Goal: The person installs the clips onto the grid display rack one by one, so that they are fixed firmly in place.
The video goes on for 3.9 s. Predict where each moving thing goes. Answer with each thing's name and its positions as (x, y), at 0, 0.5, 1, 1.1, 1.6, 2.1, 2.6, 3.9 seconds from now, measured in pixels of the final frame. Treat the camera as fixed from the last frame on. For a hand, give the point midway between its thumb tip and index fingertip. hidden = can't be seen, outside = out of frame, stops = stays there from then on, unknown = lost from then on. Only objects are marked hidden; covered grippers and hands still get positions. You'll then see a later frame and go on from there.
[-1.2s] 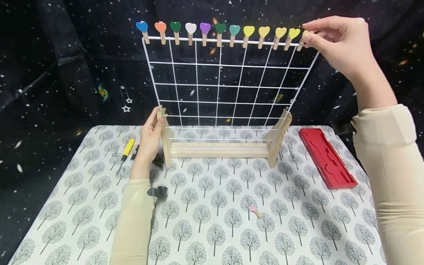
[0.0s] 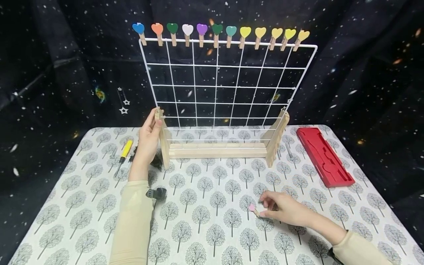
pink heart wooden clip: (254, 211) (253, 209) (258, 197) (261, 190) (297, 114) (319, 46) (319, 37) (312, 42)
right hand: (257, 205) (248, 206) (253, 199) (255, 191) (291, 113) (318, 46) (320, 36) (307, 41)

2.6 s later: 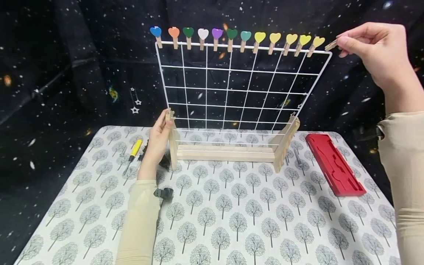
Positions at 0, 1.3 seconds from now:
right hand: (335, 42) (321, 46)

